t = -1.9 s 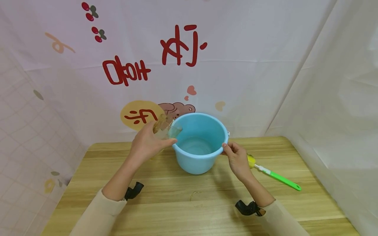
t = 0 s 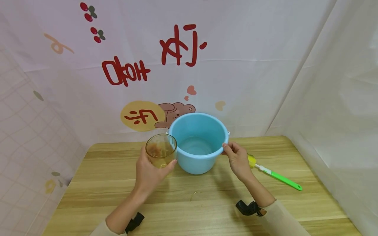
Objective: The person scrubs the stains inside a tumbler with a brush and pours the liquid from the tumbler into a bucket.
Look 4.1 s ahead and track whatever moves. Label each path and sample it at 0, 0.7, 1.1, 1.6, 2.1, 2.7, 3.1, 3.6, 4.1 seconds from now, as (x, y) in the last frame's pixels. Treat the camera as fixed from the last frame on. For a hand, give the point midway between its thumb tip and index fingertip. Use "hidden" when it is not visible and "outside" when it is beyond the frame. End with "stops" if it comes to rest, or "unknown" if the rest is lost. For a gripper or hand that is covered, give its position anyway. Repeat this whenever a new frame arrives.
amber transparent tumbler: (161, 153) (171, 162) (181, 170) (189, 176) (196, 182) (201, 186) (204, 188) stops
left hand: (166, 153) (177, 167) (186, 173) (194, 180) (201, 184) (206, 188) (209, 190) (210, 193) (208, 194)

